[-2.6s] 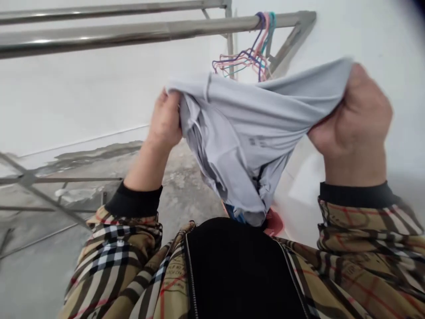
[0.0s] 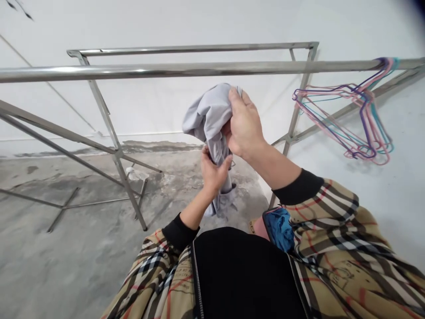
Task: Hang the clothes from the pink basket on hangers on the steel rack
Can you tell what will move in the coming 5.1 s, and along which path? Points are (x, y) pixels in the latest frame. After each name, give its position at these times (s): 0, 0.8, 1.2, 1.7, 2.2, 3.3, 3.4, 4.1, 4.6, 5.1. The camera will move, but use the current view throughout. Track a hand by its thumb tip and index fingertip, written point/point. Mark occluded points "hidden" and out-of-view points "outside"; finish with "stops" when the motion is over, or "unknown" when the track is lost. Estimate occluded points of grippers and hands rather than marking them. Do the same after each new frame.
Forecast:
grey hoodie: (211, 128) (230, 185) (232, 194) (233, 187) (234, 175) (244, 181) (244, 180) (216, 189) (227, 183) (215, 186)
purple hanger: (342, 115) (342, 115) (341, 104) (356, 123) hidden (306, 172) (293, 174) (236, 176) (234, 170) (215, 165)
left hand: (231, 158)/(216, 149) (231, 152)/(236, 154) (235, 170)/(233, 170) (233, 152)/(226, 137) (233, 149)/(223, 127) (227, 153)/(229, 153) (226, 153)/(228, 152) (183, 164)/(188, 160) (178, 177)/(181, 175) (177, 179)/(176, 173)
right hand: (233, 80)/(219, 89) (266, 170)/(269, 172) (364, 128)/(362, 126) (372, 156)/(365, 151) unknown

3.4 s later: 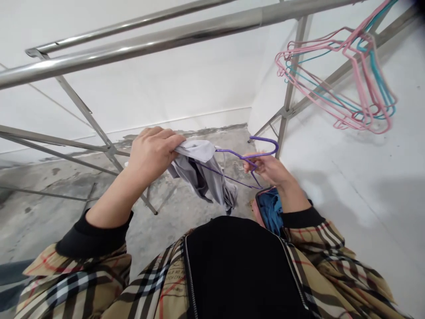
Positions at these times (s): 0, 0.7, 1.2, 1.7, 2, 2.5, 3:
grey hoodie: (203, 171) (187, 180) (199, 173) (193, 175) (196, 177) (195, 171) (202, 172)
purple hanger: (236, 164) (194, 169) (186, 163) (184, 156) (186, 160) (183, 155) (191, 141)
left hand: (177, 146)/(183, 143) (138, 161)/(146, 156) (147, 173)/(152, 170) (150, 173)/(150, 167) (156, 174)/(158, 168) (135, 160)/(146, 157) (149, 176)/(147, 166)
right hand: (254, 155)/(244, 161) (250, 161)/(246, 161) (262, 142)/(254, 138) unknown

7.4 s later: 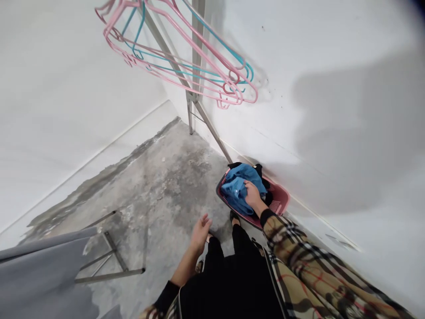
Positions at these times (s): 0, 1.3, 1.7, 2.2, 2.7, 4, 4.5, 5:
blue blouse: (241, 187) (181, 233) (104, 318) (57, 313) outside outside outside outside
pink hanger: hidden hidden hidden hidden hidden hidden (100, 268) (123, 220)
left hand: (210, 218)/(210, 215) (130, 231)/(145, 223) outside unknown
right hand: (234, 182)/(234, 181) (237, 213)/(229, 208) (150, 235)/(135, 195) (85, 196)/(96, 181) (36, 272)/(50, 244) unknown

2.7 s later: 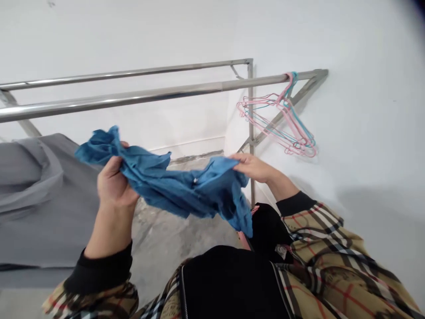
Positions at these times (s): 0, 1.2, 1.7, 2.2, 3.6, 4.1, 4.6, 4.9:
blue blouse: (183, 186) (165, 213) (178, 212) (192, 203) (219, 207) (204, 224) (182, 220) (186, 217)
pink hanger: hidden hidden (201, 195) (232, 175) (225, 162) (250, 186) (251, 224) (233, 227)

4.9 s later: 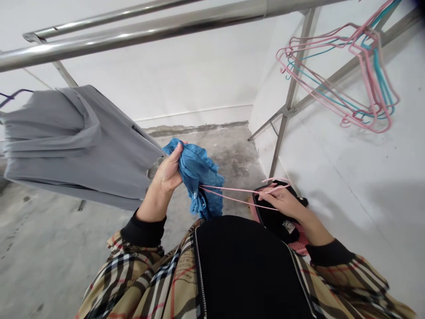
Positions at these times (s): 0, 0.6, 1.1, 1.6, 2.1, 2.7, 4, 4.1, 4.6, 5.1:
blue blouse: (201, 177) (203, 174) (217, 190) (226, 188) (218, 192) (217, 179) (209, 178) (211, 178) (219, 177) (217, 177)
pink hanger: (246, 195) (246, 196) (246, 197) (259, 193) (250, 196) (246, 189) (229, 155) (217, 159) (198, 158) (200, 162)
left hand: (181, 143)/(186, 145) (183, 139)/(190, 141) (237, 179)/(237, 179) (212, 169)/(214, 163) (211, 174)/(209, 175) (209, 158)/(206, 158) (197, 150)/(200, 143) (189, 155)/(191, 149) (164, 153)/(170, 148) (177, 160)/(181, 158)
right hand: (260, 193)/(259, 203) (254, 190)/(254, 203) (246, 187)/(247, 200) (269, 187)/(261, 196) (261, 188)/(258, 199) (257, 184)/(255, 194) (244, 174)/(242, 173) (255, 170)/(252, 169) (270, 165)/(267, 164) (272, 172)/(261, 171)

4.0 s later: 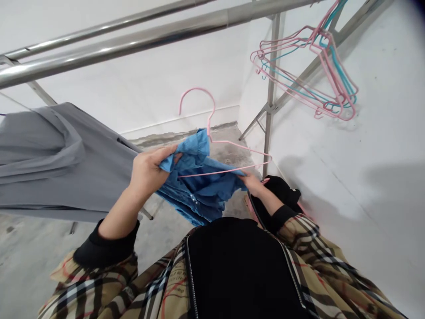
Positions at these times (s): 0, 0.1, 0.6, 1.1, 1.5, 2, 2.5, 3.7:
blue blouse: (198, 182) (200, 181) (206, 179) (203, 179) (206, 181) (215, 188) (219, 185) (200, 165)
pink hanger: (212, 157) (203, 162) (183, 163) (184, 166) (184, 165) (199, 168) (202, 157) (199, 121)
left hand: (180, 156)/(182, 148) (173, 162)/(175, 155) (149, 162)/(155, 156) (163, 168)/(168, 165) (169, 165)/(169, 166) (150, 155)/(155, 155) (153, 171)/(159, 177) (120, 155)/(119, 147)
right hand: (233, 173)/(232, 173) (243, 168)/(241, 167) (254, 162)/(251, 160) (253, 168)/(244, 168) (248, 160)/(252, 168) (264, 157)/(260, 161) (273, 161)/(269, 161) (253, 133)/(255, 129)

